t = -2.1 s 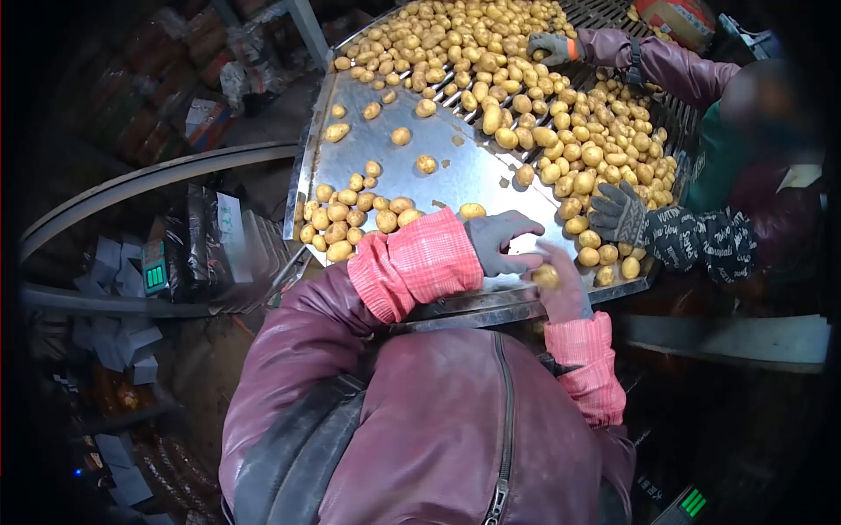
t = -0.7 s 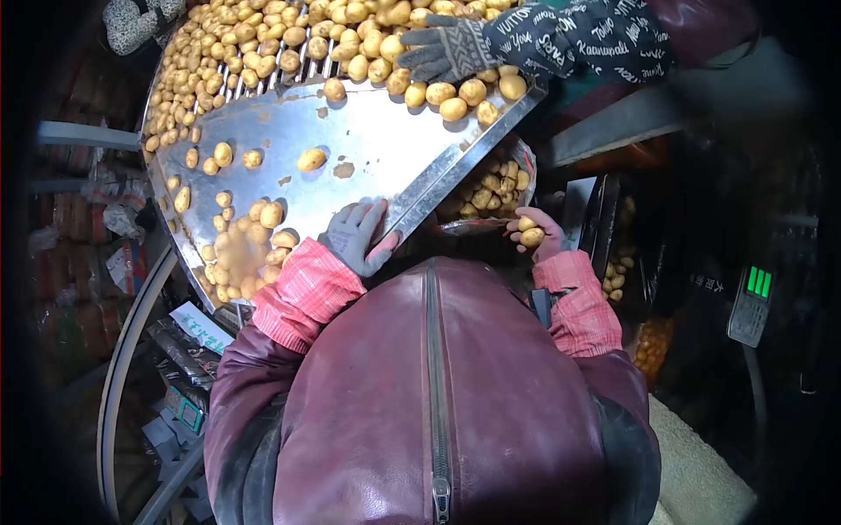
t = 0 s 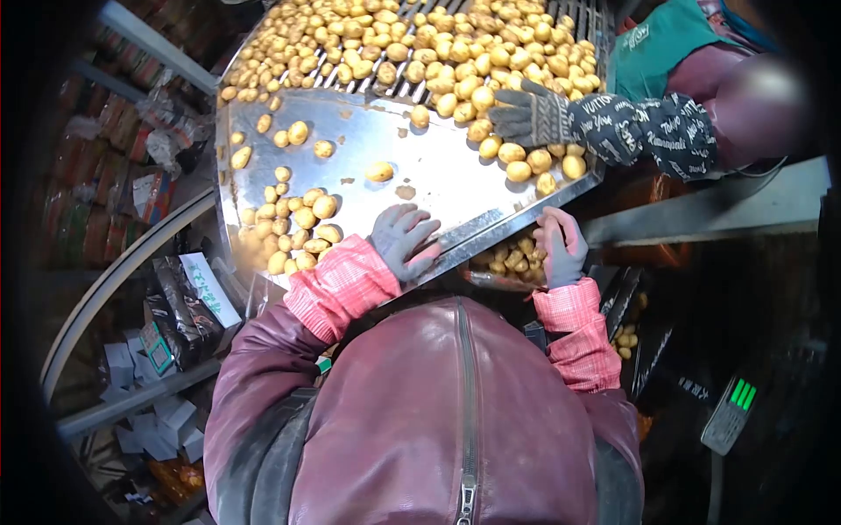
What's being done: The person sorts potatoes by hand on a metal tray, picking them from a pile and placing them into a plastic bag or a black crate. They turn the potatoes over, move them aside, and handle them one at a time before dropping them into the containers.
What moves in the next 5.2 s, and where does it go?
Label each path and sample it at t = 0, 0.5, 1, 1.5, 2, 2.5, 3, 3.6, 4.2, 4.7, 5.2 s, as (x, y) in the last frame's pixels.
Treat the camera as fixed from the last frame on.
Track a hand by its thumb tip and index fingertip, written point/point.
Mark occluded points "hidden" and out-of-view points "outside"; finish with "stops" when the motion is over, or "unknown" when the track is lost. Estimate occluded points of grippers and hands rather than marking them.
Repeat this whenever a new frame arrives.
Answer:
blemished yellow potato: hidden hidden hidden hidden hidden hidden (528, 134) (556, 270) hidden hidden hidden
left hand: (431, 253)/(436, 223) (424, 145)/(420, 128) (504, 106)/(494, 72) (449, 150)/(452, 128) (389, 256)/(390, 223) (398, 274)/(394, 250) (397, 271)/(392, 249) (399, 270)/(400, 250) (399, 272)/(397, 254) (396, 274)/(392, 254) (426, 258)/(423, 241)
right hand: (549, 219)/(547, 209) (479, 189)/(486, 187) (480, 195)/(485, 195) (483, 192)/(487, 192) (520, 133)/(543, 101) (428, 173)/(432, 142) (528, 115)/(532, 108) (560, 249)/(546, 257) (555, 188)/(562, 173) (491, 180)/(481, 160) (468, 163)/(468, 139)

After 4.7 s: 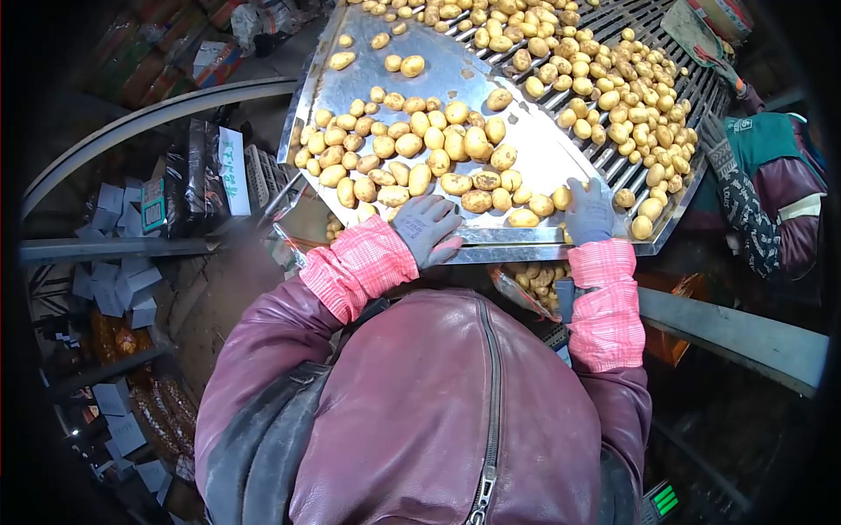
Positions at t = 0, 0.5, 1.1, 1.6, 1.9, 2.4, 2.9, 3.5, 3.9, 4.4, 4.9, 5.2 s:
handful of yellow potatoes: hidden (574, 175) (532, 229) (538, 211) (537, 209) (540, 211) (539, 211) (536, 208) (535, 205) (538, 202) (563, 252) (581, 363)
left hand: (456, 244)/(461, 223) (491, 243)/(494, 225) (521, 216)/(532, 176) (400, 185)/(398, 160) (387, 163)/(377, 160) (447, 168)/(437, 131) (471, 160)/(466, 137) (459, 98)/(453, 90) (462, 114)/(470, 93) (425, 76)/(418, 56) (548, 247)/(552, 222) (582, 355)/(585, 341)
right hand: (573, 204)/(573, 182) (566, 179)/(575, 159) (532, 202)/(527, 176) (546, 195)/(529, 176) (546, 193)/(527, 175) (555, 185)/(528, 178) (565, 185)/(532, 182) (562, 182)/(531, 180) (563, 181)/(533, 182) (563, 182)/(534, 180) (585, 255)/(579, 220) (605, 359)/(591, 340)

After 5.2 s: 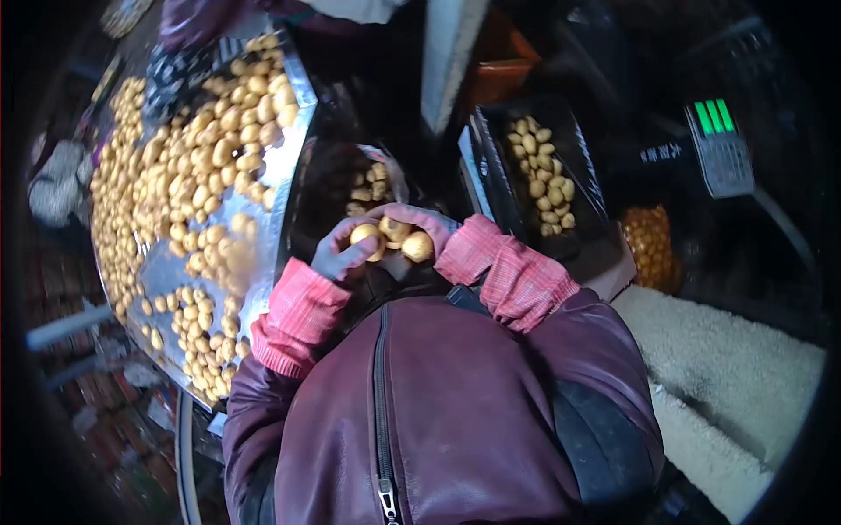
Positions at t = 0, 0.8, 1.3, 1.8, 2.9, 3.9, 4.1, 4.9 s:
left hand: (372, 242)/(374, 223) (481, 215)/(479, 198) (275, 314)/(269, 299) (257, 360)/(247, 354) (180, 242)/(171, 242) (199, 274)/(187, 258) (299, 268)/(286, 238) (255, 359)/(231, 357)
right hand: (394, 207)/(369, 219) (554, 189)/(550, 183) (301, 220)/(290, 213) (202, 298)/(194, 304) (353, 208)/(342, 190) (308, 221)/(303, 230) (303, 206)/(285, 238) (321, 225)/(326, 233)

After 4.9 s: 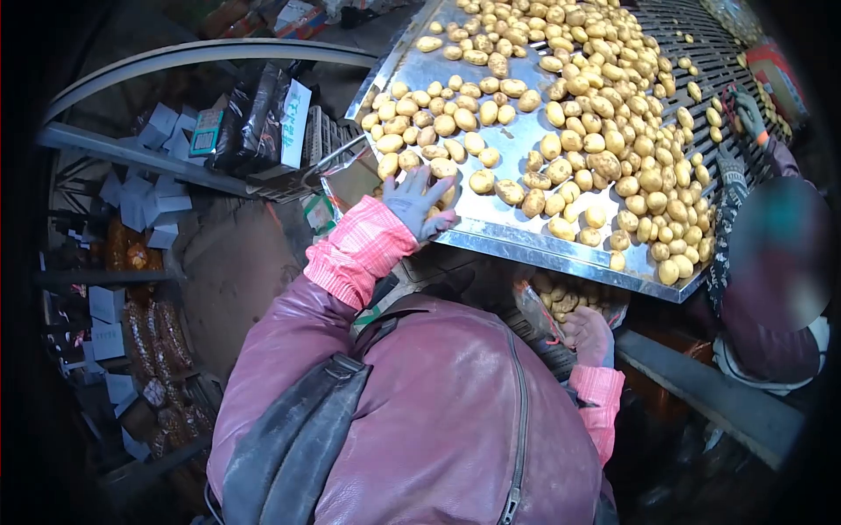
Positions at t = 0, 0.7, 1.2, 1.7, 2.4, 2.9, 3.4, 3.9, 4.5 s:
handful of yellow potatoes: hidden hidden hidden (579, 239) (589, 235) (571, 206) (569, 205) (569, 204) (585, 210)
left hand: (451, 219)/(446, 179) (433, 165)/(428, 147) (465, 140)/(477, 115) (512, 230)/(534, 199) (532, 181)/(543, 160) (531, 131)/(544, 110) (509, 153)/(511, 138) (511, 97)/(511, 88) (572, 189)/(574, 175)
right hand: (593, 314)/(580, 310) (565, 222)/(574, 207) (570, 223)/(578, 210) (584, 216)/(581, 207) (582, 223)/(587, 207) (576, 196)/(566, 174) (574, 194)/(562, 175) (573, 194)/(563, 174) (615, 198)/(581, 181)

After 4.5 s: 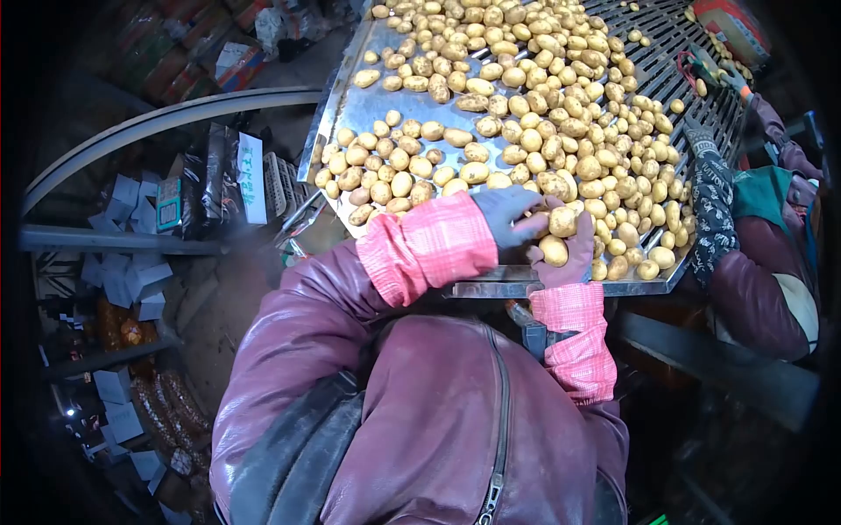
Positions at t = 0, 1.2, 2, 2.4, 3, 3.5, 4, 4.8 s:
handful of yellow potatoes: (559, 235) (548, 235) (550, 235) (568, 301) (597, 443) hidden hidden hidden
round yellow potato: hidden (409, 177) (386, 149) (561, 271) hidden hidden hidden hidden
left hand: (542, 224)/(541, 206) (409, 177)/(420, 175) (402, 153)/(396, 141) (562, 282)/(569, 250) (611, 438)/(620, 423) (613, 398)/(630, 392) (519, 293)/(532, 265) (527, 312)/(543, 279)
right hand: (588, 218)/(550, 204) (582, 213)/(545, 205) (581, 215)/(546, 204) (600, 289)/(571, 261) (607, 442)/(604, 428) (586, 455)/(584, 447) (589, 427)/(589, 426) (605, 402)/(613, 395)

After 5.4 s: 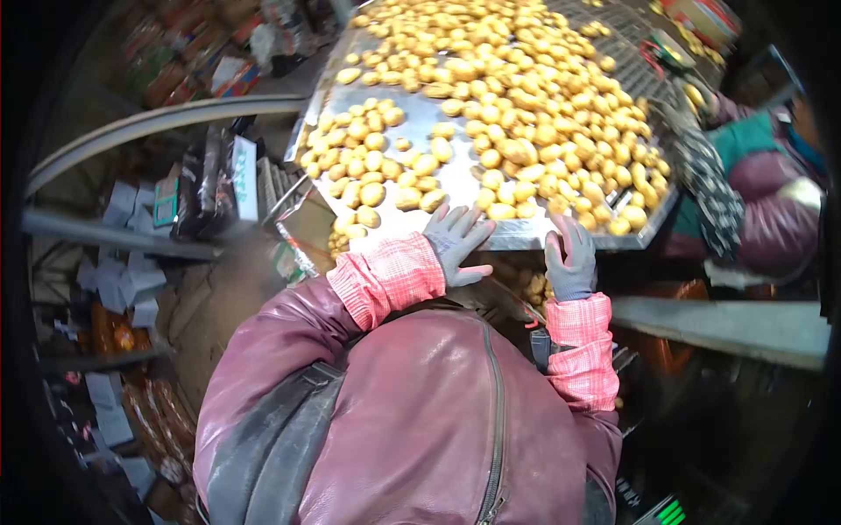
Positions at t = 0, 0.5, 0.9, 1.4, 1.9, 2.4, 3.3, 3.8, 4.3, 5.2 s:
pale yellow potato: hidden hidden hidden hidden hidden (504, 177) (537, 192) (537, 194) (562, 203) hidden
oval brownish potato: hidden hidden hidden hidden hidden hidden (454, 150) (439, 139) (469, 253) (465, 277)
left hand: (482, 270)/(487, 219) (384, 196)/(379, 183) (513, 224)/(534, 190) (439, 184)/(447, 164) (442, 245)/(447, 210) (441, 238)/(445, 201) (441, 162)/(442, 140) (443, 157)/(435, 145) (479, 228)/(493, 237) (479, 248)/(494, 271)
right hand: (554, 236)/(558, 218) (522, 197)/(532, 182) (542, 192)/(558, 171) (540, 198)/(556, 174) (543, 184)/(559, 169) (493, 192)/(508, 170) (524, 198)/(548, 184) (524, 199)/(546, 184) (550, 206)/(564, 191) (535, 230)/(536, 216)

